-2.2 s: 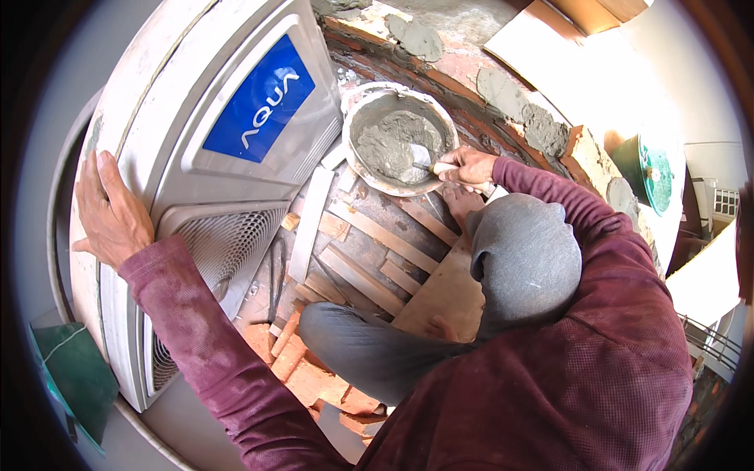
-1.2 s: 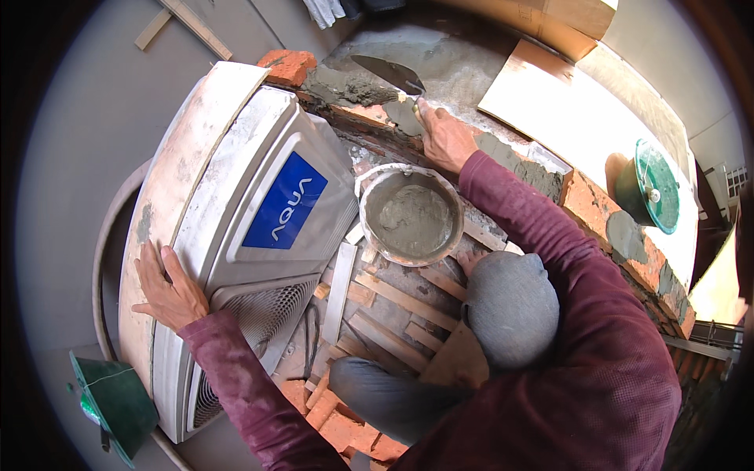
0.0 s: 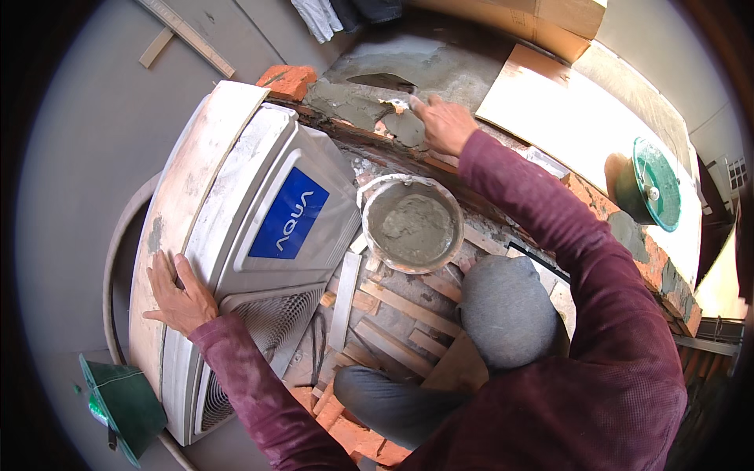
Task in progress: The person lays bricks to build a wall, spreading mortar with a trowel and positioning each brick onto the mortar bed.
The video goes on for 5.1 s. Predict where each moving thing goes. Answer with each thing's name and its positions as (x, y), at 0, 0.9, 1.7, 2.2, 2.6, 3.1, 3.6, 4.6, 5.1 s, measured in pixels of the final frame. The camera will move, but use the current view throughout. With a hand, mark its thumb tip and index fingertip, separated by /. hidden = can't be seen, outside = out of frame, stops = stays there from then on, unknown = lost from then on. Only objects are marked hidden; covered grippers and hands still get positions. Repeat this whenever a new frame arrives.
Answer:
steel trowel with wooden handle: (394, 87) (452, 162) (425, 223) (424, 239) (439, 165) (425, 118) (395, 132) (465, 182) (441, 210)
right hand: (430, 120)/(424, 108) (498, 191)/(496, 183) (448, 234)/(451, 233) (454, 248)/(452, 250) (486, 208)/(480, 198) (448, 149)/(452, 146) (422, 152)/(428, 150) (511, 189)/(506, 177) (456, 193)/(444, 179)

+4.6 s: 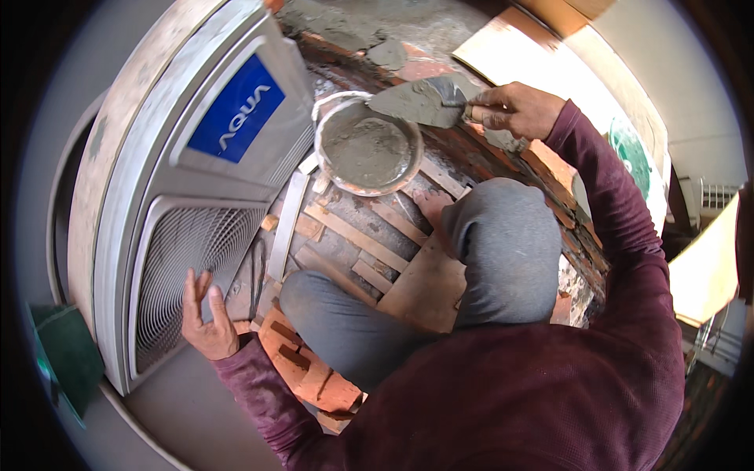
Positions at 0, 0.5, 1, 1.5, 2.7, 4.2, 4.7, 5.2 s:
steel trowel with wooden handle: (436, 102) (400, 139) (400, 139) (400, 139) hidden hidden (391, 139) outside
orange clay brick: hidden (281, 362) (281, 362) (232, 272) (323, 6) outside outside (331, 1)
left hand: (210, 288)/(189, 270) (297, 405)/(287, 414) (269, 359)/(269, 351) (252, 315)/(190, 237) (118, 136)/(92, 144) (110, 137)/(88, 130) (363, 46)/(346, 18) (349, 34)/(329, 8)
right hand: (485, 117)/(480, 108) (420, 121)/(409, 106) (356, 338)/(305, 304) (256, 240)/(250, 168) (315, 16)/outside (331, 28)/(337, 19) (406, 158)/(404, 156) (525, 19)/outside

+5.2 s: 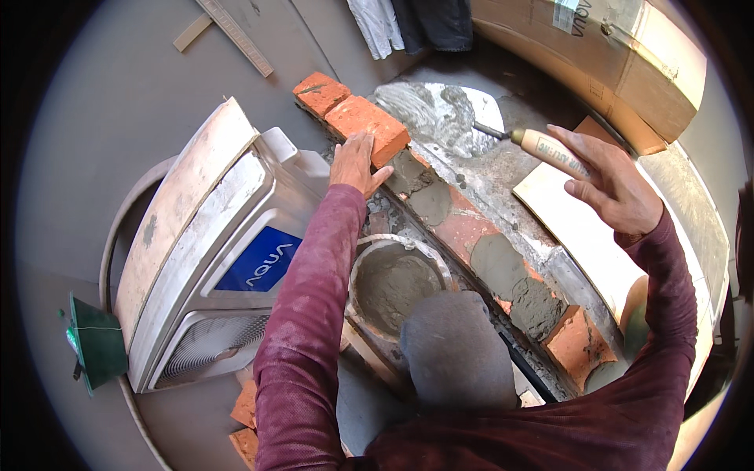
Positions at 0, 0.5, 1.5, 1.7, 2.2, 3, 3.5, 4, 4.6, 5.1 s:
steel trowel with wooden handle: (469, 124) (344, 91) (336, 86) (344, 93) (430, 77) (371, 190) (387, 219) (492, 285) (393, 175) (374, 171)
left hand: (386, 168)/(367, 135) (385, 157)/(378, 132) (382, 157)/(378, 132) (382, 157)/(377, 132) (363, 121)/(363, 119) (361, 92)/(358, 102) (336, 101)/(336, 74) (166, 211)/(156, 194) (173, 221)/(178, 198) (176, 212)/(181, 194)
right hand: (564, 186)/(548, 132) (397, 114)/(375, 95) (384, 99)/(361, 87) (386, 104)/(366, 95) (442, 104)/(435, 85) (386, 245)/(390, 220) (382, 249)/(385, 230) (492, 333)/(487, 334) (385, 192)/(375, 210) (350, 194)/(353, 197)

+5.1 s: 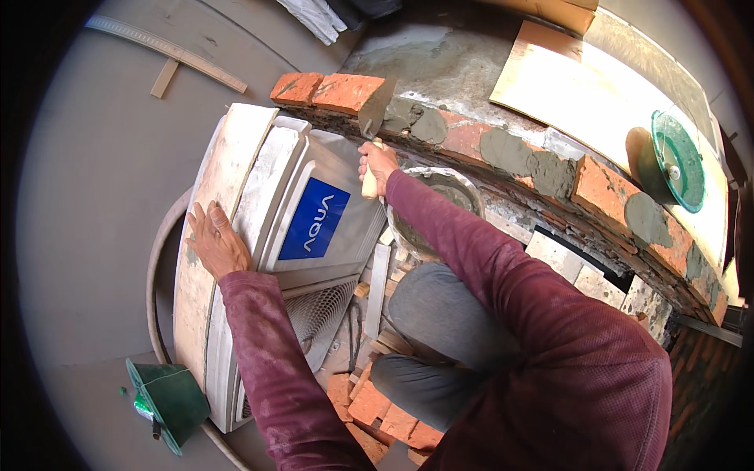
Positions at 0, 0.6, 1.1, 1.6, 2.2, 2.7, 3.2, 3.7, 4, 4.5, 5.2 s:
steel trowel with wooden handle: (372, 121) (378, 127) (429, 138) (403, 138) (458, 162) (377, 124) (405, 152) (431, 203) (455, 226) (445, 243) (367, 102)
left hand: (218, 207)/(212, 202) (215, 201)/(203, 201) (222, 200)/(214, 201) (220, 196)/(209, 198) (228, 195)/(214, 195) (225, 198)/(215, 196) (227, 199)/(216, 194) (229, 196)/(205, 188) (227, 208)/(205, 192) (213, 221)/(201, 208) (222, 211)/(208, 220)
right hand: (360, 148)/(363, 151) (367, 141)/(371, 147) (401, 155)/(405, 161) (381, 154)/(383, 157) (461, 197)/(463, 197) (378, 126)/(366, 138) (428, 177)/(433, 183) (454, 200)/(457, 195) (489, 223)/(482, 222) (481, 258)/(481, 255) (414, 114)/(412, 108)

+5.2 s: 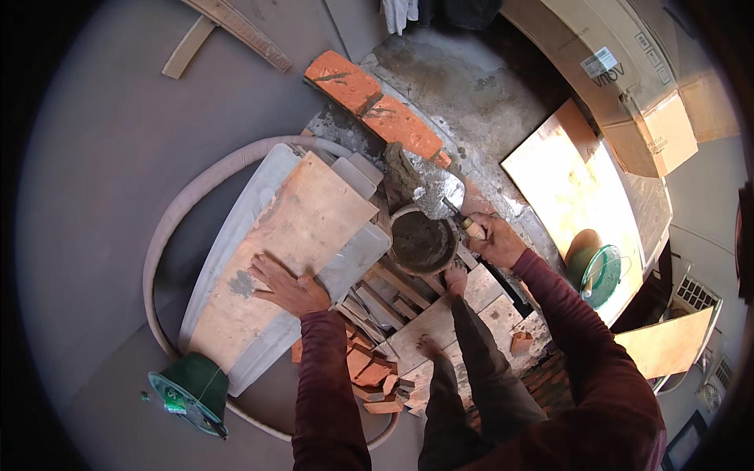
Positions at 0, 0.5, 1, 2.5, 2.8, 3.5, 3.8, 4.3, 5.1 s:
steel trowel with wooden handle: (436, 192) (410, 133) (409, 140) (418, 166) (402, 178) (400, 107) (459, 177) (446, 237) (429, 251)
right hand: (470, 242)/(468, 227) (428, 170)/(438, 164) (422, 164)/(430, 168) (441, 211)/(448, 194) (402, 197)/(411, 182) (390, 135)/(395, 123) (460, 205)/(467, 183) (462, 262)/(464, 260) (439, 271)/(437, 269)

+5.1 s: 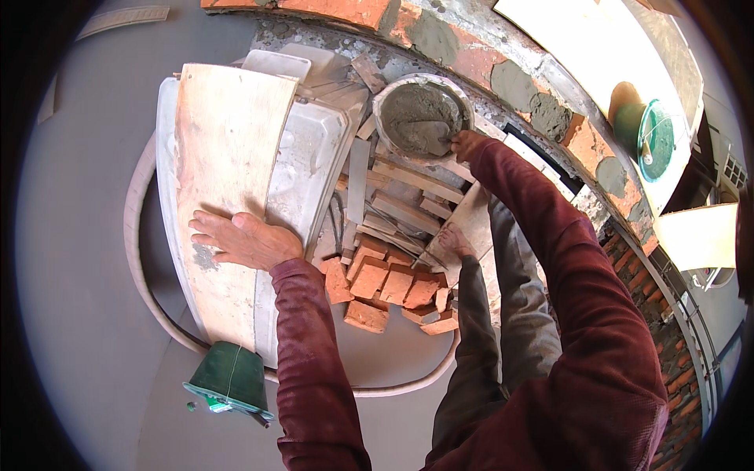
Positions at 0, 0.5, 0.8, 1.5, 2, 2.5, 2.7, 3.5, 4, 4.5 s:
steel trowel with wooden handle: (432, 137) (434, 95) outside (316, 8) (301, 3) outside outside outside (236, 2) outside
left hand: (233, 216)/(197, 216) (245, 213)/(205, 222) (248, 211)/(209, 221) (257, 212)/(211, 224) (256, 208)/(209, 222) (259, 203)/(211, 217) (260, 209)/(213, 224) (260, 205)/(215, 216) (265, 195)/(218, 209) (262, 202)/(214, 216)
right hand: (452, 156)/(451, 155) (492, 164)/(484, 146) (380, 64)/(383, 34) (344, 30)/(354, 39) (336, 14)/(352, 19) outside (412, 9)/outside outside (248, 44)/(251, 40) outside/(293, 1)

